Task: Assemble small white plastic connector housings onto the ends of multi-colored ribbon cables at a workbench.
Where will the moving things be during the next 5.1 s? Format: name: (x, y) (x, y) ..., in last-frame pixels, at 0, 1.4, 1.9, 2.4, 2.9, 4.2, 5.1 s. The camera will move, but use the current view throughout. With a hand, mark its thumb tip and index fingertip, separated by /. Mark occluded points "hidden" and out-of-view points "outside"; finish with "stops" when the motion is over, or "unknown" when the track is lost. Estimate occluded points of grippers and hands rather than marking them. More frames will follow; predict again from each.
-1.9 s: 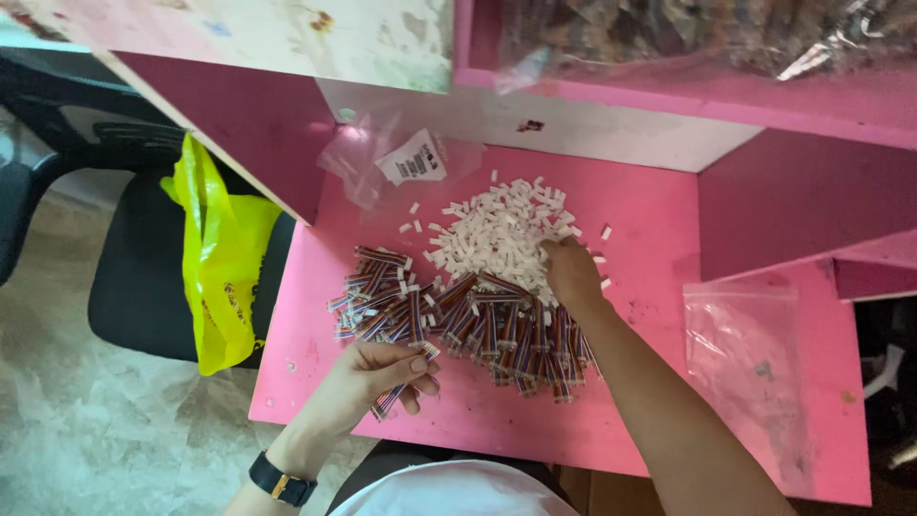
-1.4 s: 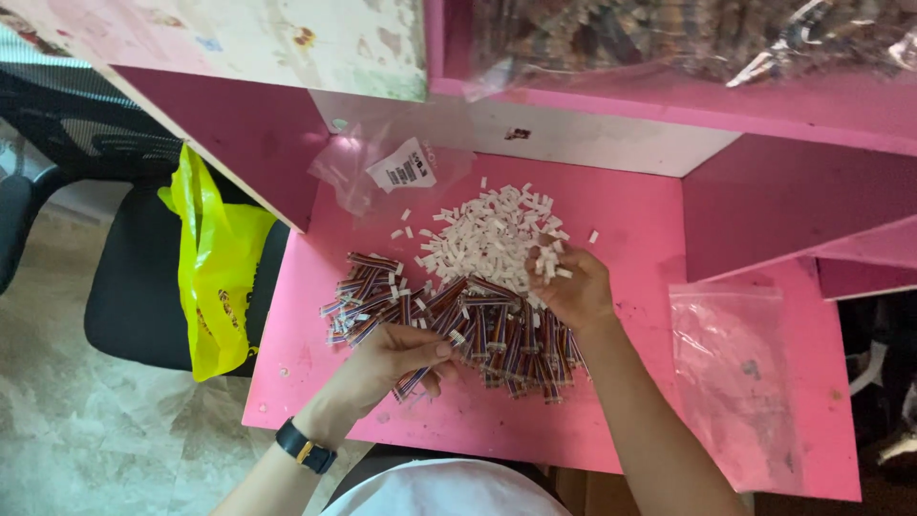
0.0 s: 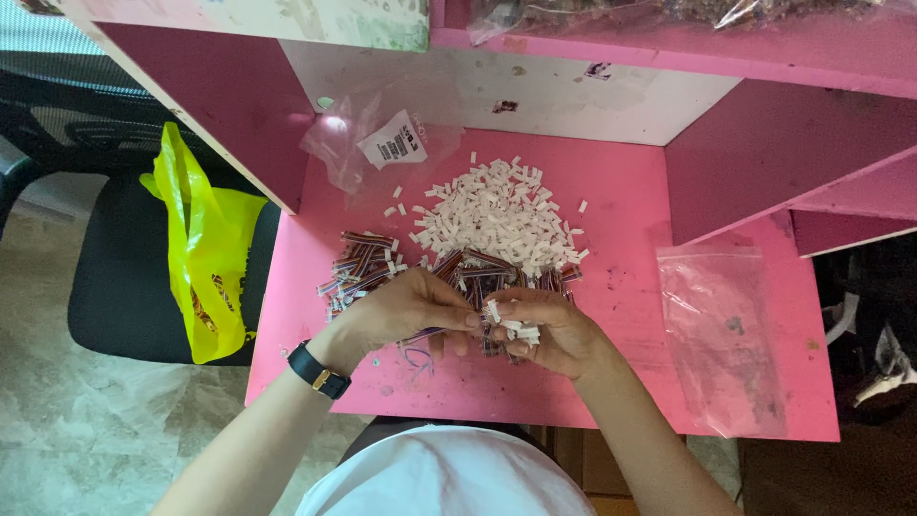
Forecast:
handful of white connector housings: (520, 331) (538, 332) (530, 306) (531, 342) (520, 310) (525, 330) hidden
multi-colored ribbon cable: (437, 330) (445, 323) (461, 305) (463, 304) (463, 299) hidden hidden
left hand: (474, 322)/(478, 328) (482, 322)/(487, 321) (479, 313)/(481, 317) (473, 315)/(480, 323) (470, 313)/(470, 325) (485, 296)/(481, 293) (439, 301)/(434, 296)
right hand: (507, 310)/(493, 301) (512, 311)/(500, 295) (498, 314)/(494, 297) (501, 313)/(496, 298) (487, 313)/(487, 300) (498, 297)/(492, 284) (493, 310)/(501, 313)

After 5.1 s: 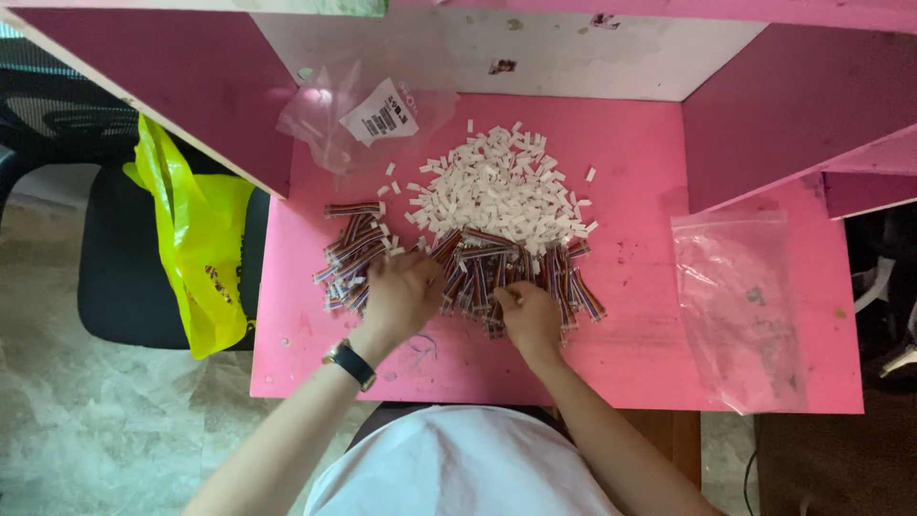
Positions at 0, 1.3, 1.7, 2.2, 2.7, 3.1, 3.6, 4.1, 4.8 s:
handful of white connector housings: hidden hidden (565, 306) (554, 304) (556, 325) (562, 328) (562, 328) (547, 300) (543, 299)
multi-colored ribbon cable: hidden (495, 273) (498, 318) (474, 318) (472, 313) (453, 323) (450, 317) (468, 302) (474, 302)
left hand: (441, 281)/(436, 276) (494, 243)/(512, 245) (522, 297)/(533, 311) (496, 297)/(510, 299) (497, 311)/(512, 312) (494, 315)/(501, 321) (491, 313)/(497, 316) (487, 307)/(488, 316) (488, 290)/(495, 294)
right hand: (498, 289)/(507, 291) (509, 307)/(498, 317) (530, 260)/(522, 270) (535, 279)/(515, 261) (522, 303)/(505, 293) (529, 307)/(512, 289) (525, 308)/(507, 288) (511, 308)/(507, 292) (514, 298)/(506, 281)

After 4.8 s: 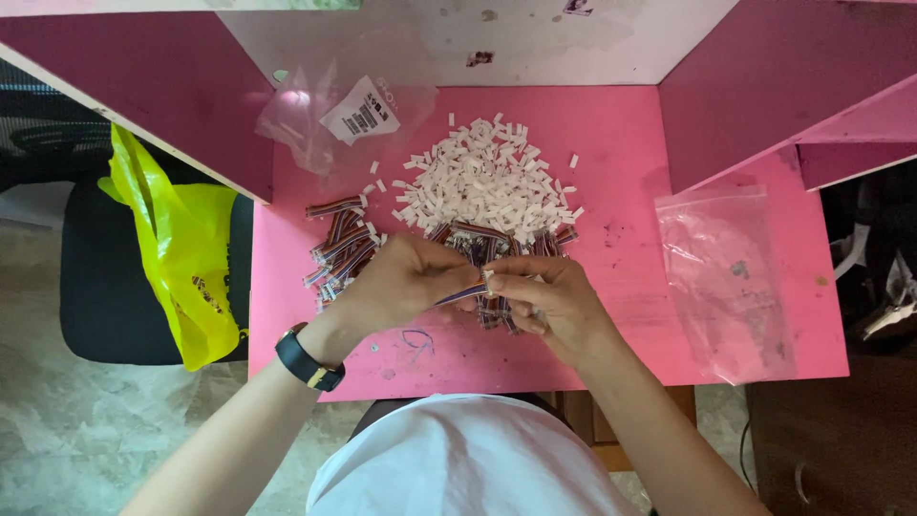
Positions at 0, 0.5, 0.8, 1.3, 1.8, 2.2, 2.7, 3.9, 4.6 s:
handful of white connector housings: (527, 287) (524, 287) (523, 293) hidden hidden hidden hidden (536, 300) (534, 324)
multi-colored ribbon cable: (458, 294) (454, 282) (454, 288) (372, 291) hidden hidden hidden hidden hidden
multi-colored ribbon cable: hidden hidden hidden hidden hidden (483, 281) (485, 290) (460, 316) (453, 323)
left hand: (470, 280)/(478, 284) (471, 291)/(466, 313) (462, 297)/(464, 314) (397, 294)/(398, 270) (470, 279)/(463, 273) (492, 272)/(478, 272) (496, 271)/(506, 276) (477, 298)/(489, 297) (478, 304)/(488, 306)
right hand: (497, 288)/(489, 272) (489, 295)/(484, 281) (486, 300)/(481, 284) (509, 270)/(502, 293) (494, 282)/(499, 286) (485, 300)/(490, 313) (528, 272)/(516, 284) (521, 266)/(501, 264) (501, 299)/(484, 291)

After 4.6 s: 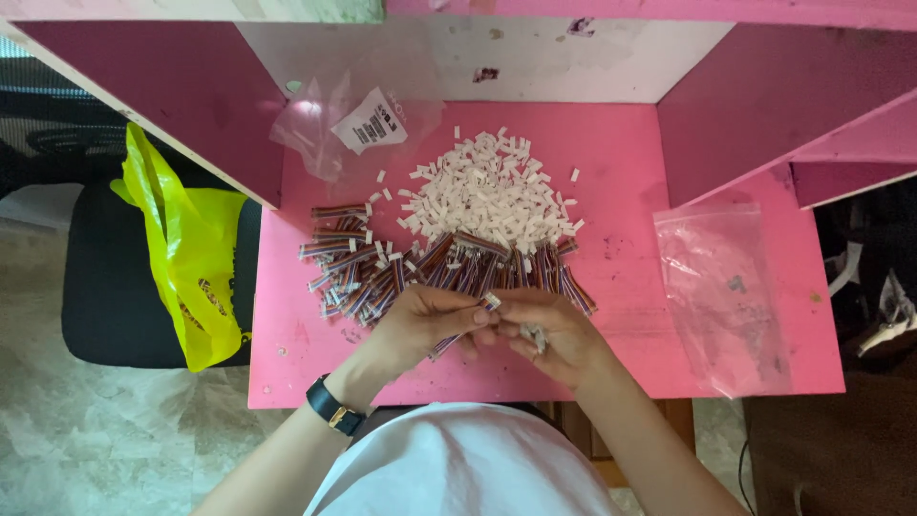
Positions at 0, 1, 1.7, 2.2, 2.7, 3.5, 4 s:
handful of white connector housings: (534, 337) (557, 337) (559, 339) (556, 338) (557, 337) (530, 309) (524, 310)
multi-colored ribbon cable: (456, 334) (441, 332) (442, 331) (441, 328) (440, 328) (462, 310) (461, 304)
left hand: (480, 316)/(490, 317) (477, 326)/(489, 330) (478, 326)/(486, 333) (476, 326)/(486, 330) (476, 324)/(487, 326) (477, 321)/(479, 324) (470, 314)/(472, 333)

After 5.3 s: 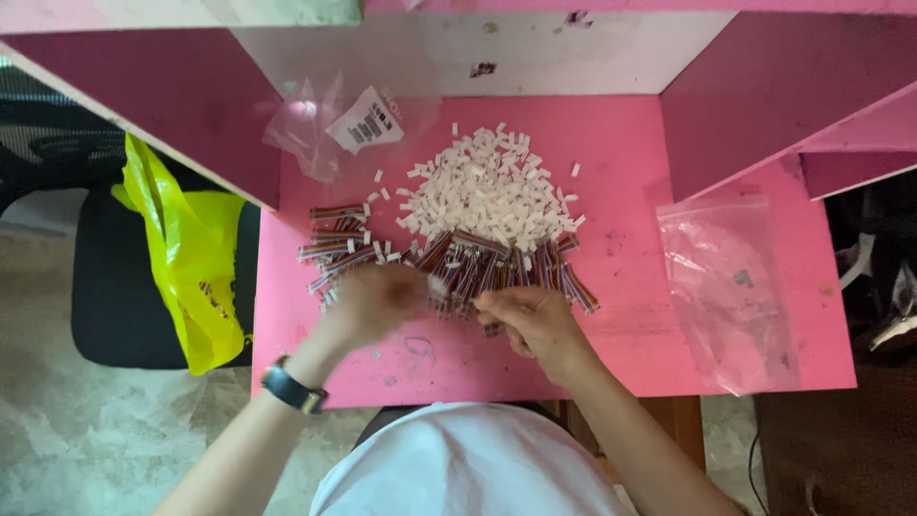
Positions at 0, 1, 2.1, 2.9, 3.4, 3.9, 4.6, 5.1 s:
handful of white connector housings: hidden hidden (567, 313) (565, 324) (565, 330) (558, 333) (578, 335) (575, 336)
multi-colored ribbon cable: hidden (503, 257) (501, 293) (478, 314) (476, 328) (492, 317) (465, 328) (458, 327)
white connector housing: hidden hidden hidden (521, 276) (519, 295) (534, 305) (524, 306) (518, 303)
left hand: (419, 295)/(432, 281) (485, 274)/(484, 257) (521, 290)/(532, 302) (505, 293)/(513, 298) (504, 307)/(520, 307) (516, 320)/(535, 315) (504, 318)/(511, 326) (503, 320)/(507, 326)
right hand: (490, 300)/(482, 308) (506, 276)/(495, 283) (555, 269)/(518, 247) (540, 269)/(521, 270) (531, 305)/(517, 284) (523, 311)/(505, 286) (542, 314)/(522, 287) (537, 311)/(518, 285)

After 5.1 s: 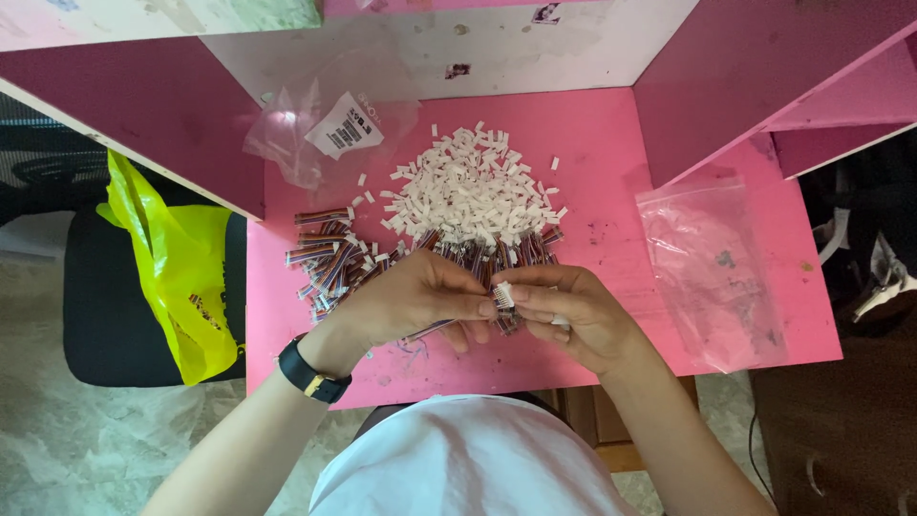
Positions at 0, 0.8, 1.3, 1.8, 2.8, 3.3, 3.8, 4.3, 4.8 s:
handful of white connector housings: (560, 322) (544, 294) (531, 294) (525, 292) (560, 297) (527, 327) (530, 317) (535, 300) (523, 296)
multi-colored ribbon cable: (444, 321) (466, 300) (462, 289) (459, 285) hidden hidden hidden hidden hidden
multi-colored ribbon cable: hidden hidden hidden hidden hidden hidden (474, 285) (472, 310) (452, 301)
left hand: (487, 311)/(493, 316) (481, 305)/(488, 313) (467, 298)/(467, 323) (465, 303)/(467, 316) (458, 280)/(446, 290) (460, 285)/(462, 289) (487, 278)/(490, 283) (489, 289)/(504, 300) (477, 278)/(488, 278)
right hand: (522, 300)/(501, 277) (506, 303)/(499, 286) (494, 299)/(490, 282) (491, 297)/(488, 282) (549, 252)/(531, 260) (509, 290)/(499, 296) (484, 295)/(484, 313) (507, 259)/(493, 275) (504, 250)/(476, 243)

